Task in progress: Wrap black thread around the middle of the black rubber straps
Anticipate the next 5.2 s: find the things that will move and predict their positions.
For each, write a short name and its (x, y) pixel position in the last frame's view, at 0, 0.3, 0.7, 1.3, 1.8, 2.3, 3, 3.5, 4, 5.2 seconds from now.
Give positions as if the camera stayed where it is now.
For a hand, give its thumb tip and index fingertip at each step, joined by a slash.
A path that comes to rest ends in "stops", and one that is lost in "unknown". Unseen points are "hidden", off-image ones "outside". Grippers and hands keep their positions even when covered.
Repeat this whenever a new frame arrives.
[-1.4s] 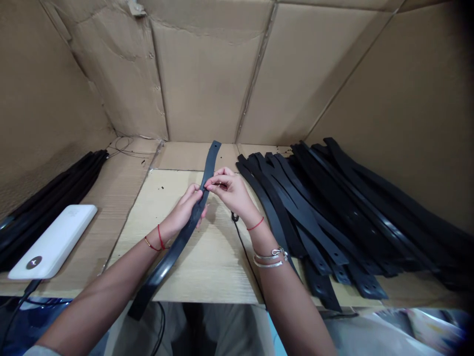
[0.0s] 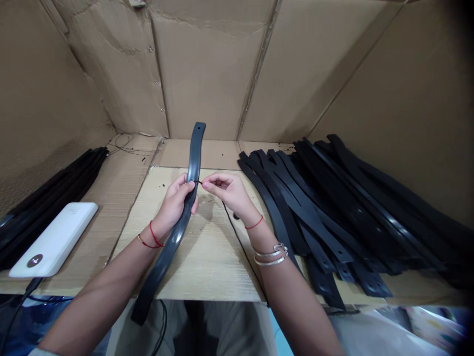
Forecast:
black rubber strap bundle: (184, 215) (186, 215) (195, 218) (207, 235) (212, 250) (186, 224) (180, 212) (180, 215) (183, 215) (177, 205)
black thread: (233, 227) (231, 226) (231, 231) (243, 232) (272, 229) (238, 228) (236, 226) (233, 229) (231, 229) (224, 232)
left hand: (197, 181)/(195, 187) (200, 184)/(200, 189) (208, 196)/(218, 197) (221, 214)/(236, 211) (237, 228)/(238, 228) (207, 189)/(208, 188) (194, 180)/(194, 179) (195, 178)/(195, 178) (196, 183)/(207, 171) (188, 185)/(194, 193)
right hand: (201, 187)/(202, 184) (202, 188)/(205, 188) (206, 192)/(209, 189) (216, 184)/(220, 184) (266, 162)/(270, 163) (218, 176)/(219, 182) (210, 172)/(213, 178) (198, 182)/(198, 185) (197, 185)/(198, 185) (189, 188)/(194, 187)

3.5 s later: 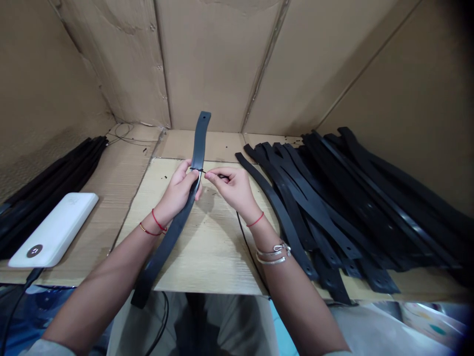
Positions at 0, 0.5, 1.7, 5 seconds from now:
black rubber strap bundle: (185, 208) (188, 207) (183, 197) hidden
left hand: (201, 169)/(201, 170) (203, 174)/(214, 163) (194, 176)/(201, 185) unknown
right hand: (204, 174)/(203, 177) (204, 177)/(203, 177) (195, 180)/(199, 180) unknown

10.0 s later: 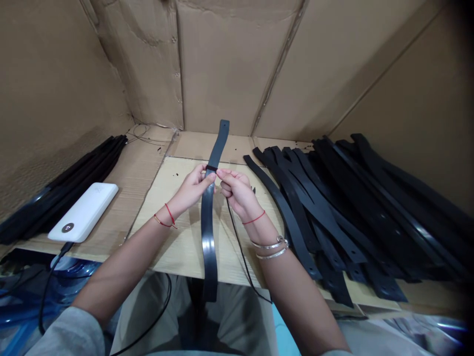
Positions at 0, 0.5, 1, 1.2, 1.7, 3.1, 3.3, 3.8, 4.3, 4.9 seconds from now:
black rubber strap bundle: (207, 206) (197, 199) (195, 196) (192, 201) (199, 204) (212, 204) (212, 205) (212, 204) (214, 204) (205, 207)
left hand: (220, 174)/(216, 172) (203, 164)/(224, 164) (204, 164)/(229, 178) (207, 165)/(225, 194) (213, 167)/(214, 182) (229, 185)/(216, 175) (228, 183)/(217, 180) (219, 181)/(213, 186) (218, 183)/(215, 188) (218, 177)/(224, 193)
right hand: (217, 172)/(219, 173) (214, 172)/(215, 174) (213, 172)/(215, 174) (213, 171)/(215, 176) (214, 171)/(216, 171) (226, 162)/(229, 180) (226, 162)/(229, 180) (223, 164)/(228, 182) (226, 162)/(229, 181) (221, 165)/(222, 185)

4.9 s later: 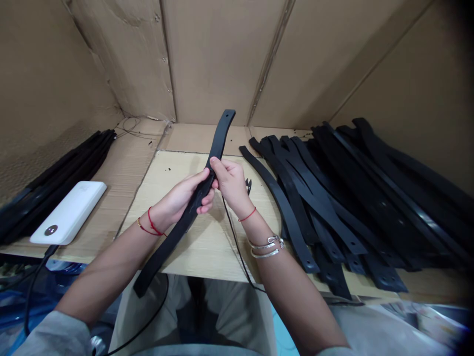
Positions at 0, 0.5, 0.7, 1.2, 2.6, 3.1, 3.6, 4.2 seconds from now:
black rubber strap bundle: (195, 203) (192, 202) (192, 202) (192, 204) (186, 198) (183, 197) (194, 199) (192, 193)
left hand: (208, 169)/(216, 187) (213, 173)/(213, 181) (214, 171)/(208, 182) (214, 184)/(207, 188) (199, 168)/(202, 178) (194, 191)/(196, 188) (210, 165)/(210, 175) (201, 162)/(201, 155)
right hand: (211, 156)/(213, 178) (212, 154)/(224, 173) (211, 158)/(227, 169) (215, 152)/(230, 166) (205, 162)/(214, 175) (203, 165)/(194, 165) (212, 156)/(213, 171) (210, 157)/(209, 163)

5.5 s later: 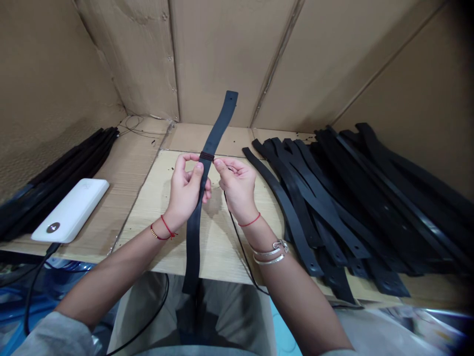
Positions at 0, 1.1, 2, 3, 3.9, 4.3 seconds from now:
left hand: (205, 161)/(200, 161) (203, 160)/(201, 162) (219, 169)/(218, 168) (205, 165)/(214, 178) (214, 164)/(209, 169) (207, 161)/(203, 171)
right hand: (214, 159)/(213, 163) (215, 158)/(215, 164) (218, 159)/(217, 163) (216, 163)/(212, 165) (217, 160)/(225, 166) (216, 161)/(214, 159)

